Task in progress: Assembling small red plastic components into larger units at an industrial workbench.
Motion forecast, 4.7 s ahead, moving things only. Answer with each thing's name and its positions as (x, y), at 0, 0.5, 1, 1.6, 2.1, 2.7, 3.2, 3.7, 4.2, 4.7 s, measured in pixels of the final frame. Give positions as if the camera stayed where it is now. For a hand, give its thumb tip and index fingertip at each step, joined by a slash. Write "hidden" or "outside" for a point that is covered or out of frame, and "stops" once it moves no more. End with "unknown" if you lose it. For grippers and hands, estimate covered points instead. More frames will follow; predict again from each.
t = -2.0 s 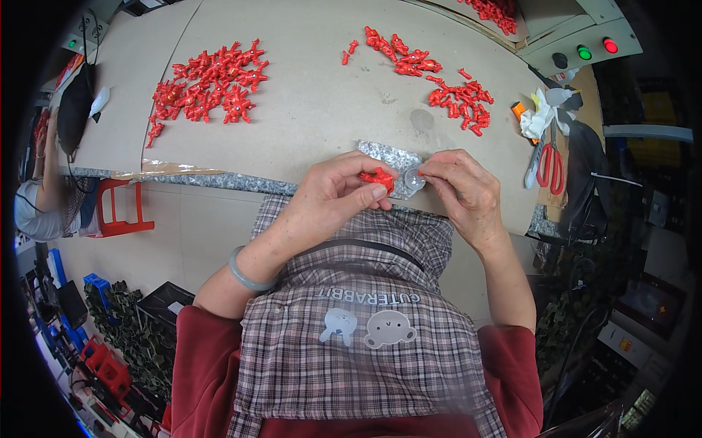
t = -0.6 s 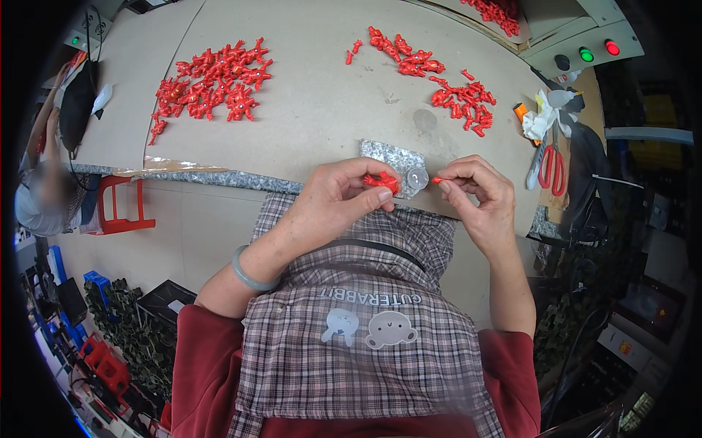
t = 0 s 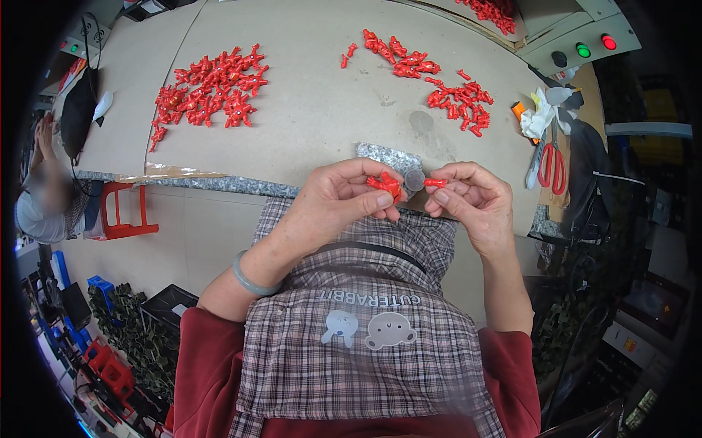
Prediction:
red plastic figure body: (387, 185) (395, 192) (397, 200) (399, 205) (398, 205) (400, 207) (399, 206) (400, 204) (390, 194) (378, 182)
small red plastic limb: (435, 183) (413, 202) (408, 205) (407, 209) (407, 209) (407, 212) (407, 211) (409, 208) (403, 204) (391, 176)
left hand: (389, 195)/(398, 179) (390, 200)/(403, 185) (391, 206)/(405, 193) (391, 208)/(406, 198) (391, 209)/(405, 199) (394, 212)/(408, 201) (393, 212)/(407, 200) (394, 210)/(407, 196) (397, 216)/(400, 190) (377, 191)/(404, 162)
right hand: (437, 189)/(433, 173) (417, 207)/(418, 198) (410, 212)/(418, 204) (405, 218)/(416, 212) (404, 218)/(414, 213) (406, 219)/(416, 214) (406, 218)/(416, 213) (405, 215)/(417, 209) (409, 218)/(418, 186) (439, 191)/(447, 166)

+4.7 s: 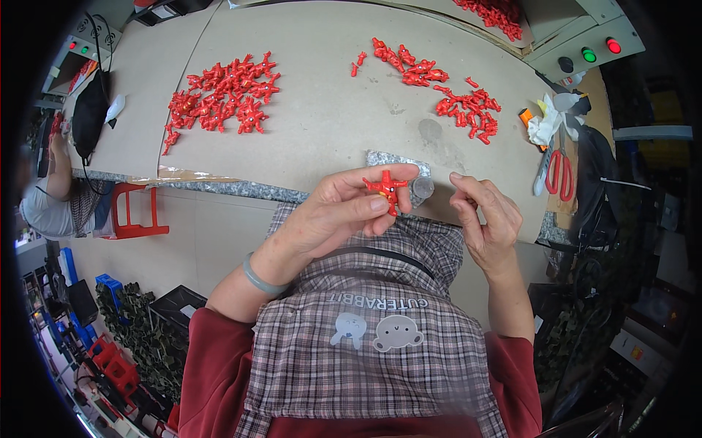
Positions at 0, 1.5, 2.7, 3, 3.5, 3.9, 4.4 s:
red plastic figure body: (387, 189) (250, 122) stops
red plastic figure body: (416, 80) (416, 80) (405, 101) (403, 105) (392, 174) stops
small red plastic limb: hidden (483, 137) (454, 179) (447, 184) (435, 187) (432, 190) (431, 192)
left hand: (386, 199)/(413, 170) (350, 81)/(356, 62) (400, 88)/(409, 76) (404, 112)/(406, 96) (401, 181)/(405, 165) stops
right hand: (447, 198)/(454, 174) (487, 139)/(488, 134) (461, 180)/(453, 179) (454, 182)/(448, 179) (442, 191)/(442, 182) (441, 195)/(439, 185) (442, 196)/(439, 188)

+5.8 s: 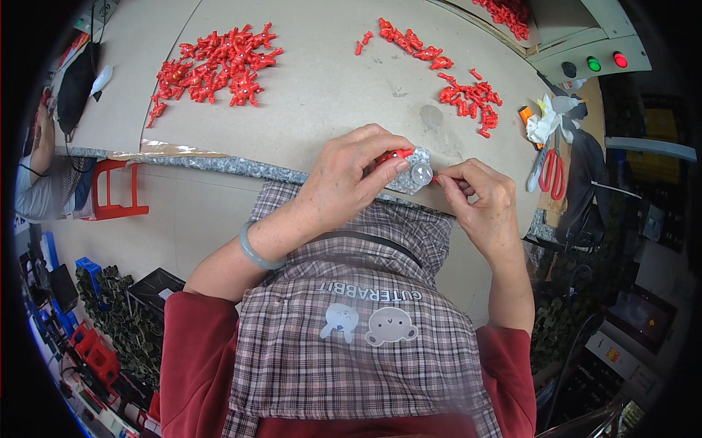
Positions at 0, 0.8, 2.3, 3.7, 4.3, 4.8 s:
red plastic figure body: (393, 155) (408, 168) (417, 192) (413, 208) (406, 213) (393, 228)
small red plastic limb: (435, 178) (443, 175) (425, 197) (424, 215) (417, 223) (402, 235)
left hand: (400, 163)/(406, 147) (403, 175)/(414, 158) (414, 203)/(416, 187) (410, 213)/(416, 198) (403, 220)/(410, 203) (388, 234)/(393, 218)
right hand: (445, 179)/(448, 176) (450, 180)/(443, 167) (433, 201)/(433, 196) (416, 217)/(424, 210) (411, 225)/(419, 216) (399, 239)/(407, 230)

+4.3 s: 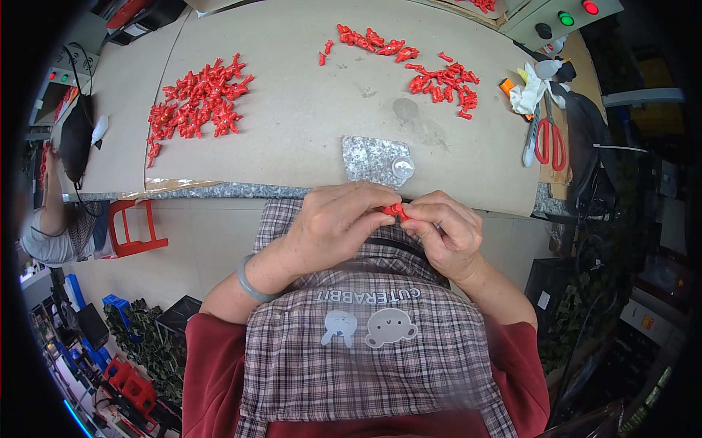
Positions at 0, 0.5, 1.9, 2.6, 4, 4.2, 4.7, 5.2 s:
red plastic figure body: (392, 209) (381, 225) (372, 231) (347, 248) (365, 231) (362, 235) (364, 241) (325, 216)
small red plastic limb: (404, 217) (392, 232) (382, 236) (359, 252) (376, 235) (373, 239) (376, 246) (342, 219)
left hand: (390, 216)/(392, 198) (378, 232)/(379, 216) (365, 247)/(366, 232) (345, 258)/(344, 245) (363, 240)/(365, 228) (361, 244)/(364, 232) (363, 254)/(364, 238) (326, 232)/(323, 207)
right hand: (399, 221)/(405, 210) (390, 236)/(396, 226) (384, 231)/(384, 230) (363, 251)/(361, 246) (378, 237)/(374, 234) (376, 240)/(372, 237) (381, 248)/(377, 246) (384, 210)/(382, 195)

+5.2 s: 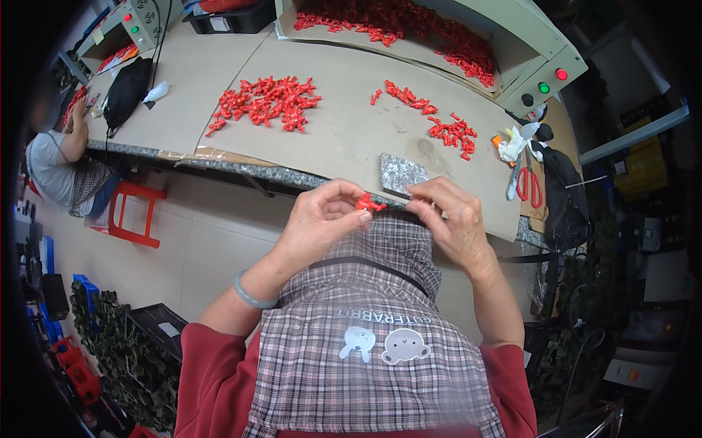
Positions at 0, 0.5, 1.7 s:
red plastic figure body: (367, 203) (359, 174) (391, 180)
small red plastic limb: (380, 207) (371, 176) (397, 190)
small red plastic limb: (373, 100) (373, 100) (441, 165)
left hand: (367, 213)/(365, 197) (362, 186)/(370, 166) (390, 185)/(402, 175)
right hand: (414, 201)/(414, 190) (397, 109)/(388, 100) (450, 162)/(438, 161)

